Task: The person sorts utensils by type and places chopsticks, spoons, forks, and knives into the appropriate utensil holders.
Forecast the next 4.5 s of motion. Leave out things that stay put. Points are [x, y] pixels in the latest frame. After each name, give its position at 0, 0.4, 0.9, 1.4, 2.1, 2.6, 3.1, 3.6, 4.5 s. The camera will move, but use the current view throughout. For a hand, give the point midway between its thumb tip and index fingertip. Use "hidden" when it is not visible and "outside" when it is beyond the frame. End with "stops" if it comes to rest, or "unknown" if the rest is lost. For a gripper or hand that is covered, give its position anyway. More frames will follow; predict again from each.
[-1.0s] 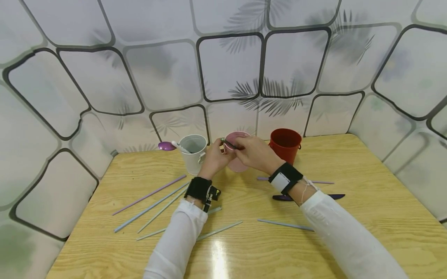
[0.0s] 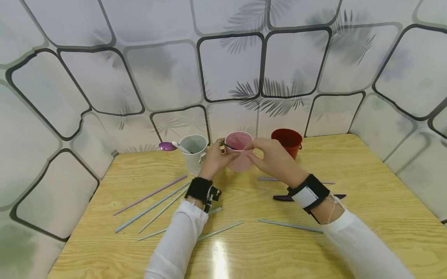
dark purple knife: [288, 198] [288, 198] [288, 198] [329, 196] [326, 194] [327, 194] [330, 194] [326, 191] [276, 195]
right hand: [245, 154] [266, 174] [278, 196] [280, 200] [280, 201] [279, 201] [279, 198] stops

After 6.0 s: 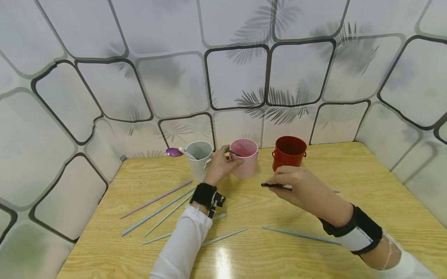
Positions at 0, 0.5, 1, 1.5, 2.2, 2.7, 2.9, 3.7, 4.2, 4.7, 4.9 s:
dark purple knife: [278, 186] [267, 173] [267, 155] [265, 141] [247, 142] [237, 150] stops
right hand: [268, 190] [260, 176] [264, 158] [262, 145] [245, 145] [236, 152] [237, 153] [237, 156] [237, 156] [241, 156] [251, 154]

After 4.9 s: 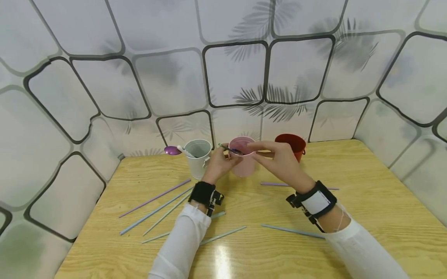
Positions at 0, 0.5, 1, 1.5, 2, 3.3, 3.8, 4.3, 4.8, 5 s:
purple chopstick: [284, 185] [284, 185] [284, 185] [284, 185] [284, 185] [284, 185] [284, 185] [314, 186] [314, 188] [313, 189]
left hand: [239, 153] [238, 153] [238, 153] [237, 157] [236, 158] [288, 179] [308, 182] stops
right hand: [251, 152] [283, 137] [303, 133] [297, 146] stops

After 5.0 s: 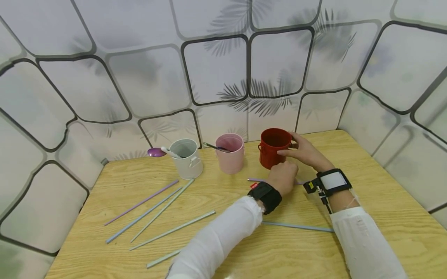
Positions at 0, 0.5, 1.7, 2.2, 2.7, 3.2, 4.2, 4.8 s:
purple chopstick: [298, 183] [293, 180] [274, 161] [274, 122] [271, 110] [273, 116] [275, 126] [276, 132]
left hand: [292, 175] [286, 176] [268, 165] [269, 130] [270, 116] [273, 120] [275, 131] [274, 138]

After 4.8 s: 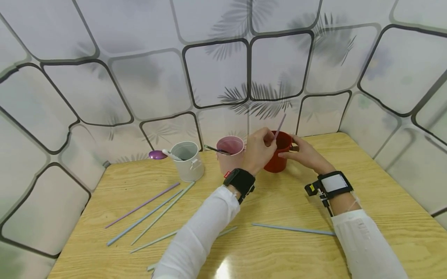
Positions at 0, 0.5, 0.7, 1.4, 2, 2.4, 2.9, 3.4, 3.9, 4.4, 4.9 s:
purple chopstick: [277, 134] [281, 140] [281, 143] [287, 145] stops
light blue chopstick: [293, 229] [293, 229] [293, 229] [293, 229] [293, 229] [293, 229] [293, 229] [293, 229] [293, 229] [322, 233] [323, 232]
left hand: [275, 140] [278, 146] [279, 147] [282, 154] [303, 179] [310, 196] [314, 215] [313, 225] [314, 229] stops

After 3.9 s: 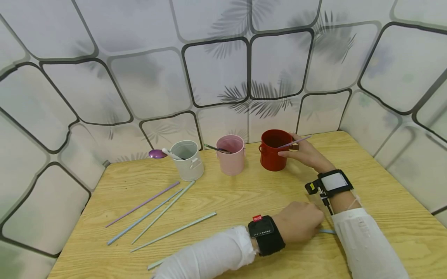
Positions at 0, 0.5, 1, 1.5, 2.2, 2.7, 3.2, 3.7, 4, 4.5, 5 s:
light blue chopstick: [323, 231] [322, 232] [323, 231] [314, 226] [298, 204] [287, 175] [291, 140] [280, 119] [277, 118] [288, 132] [290, 138]
left hand: [315, 228] [315, 232] [315, 230] [306, 224] [291, 204] [279, 175] [289, 144] [278, 123] [276, 122] [287, 134] [288, 142]

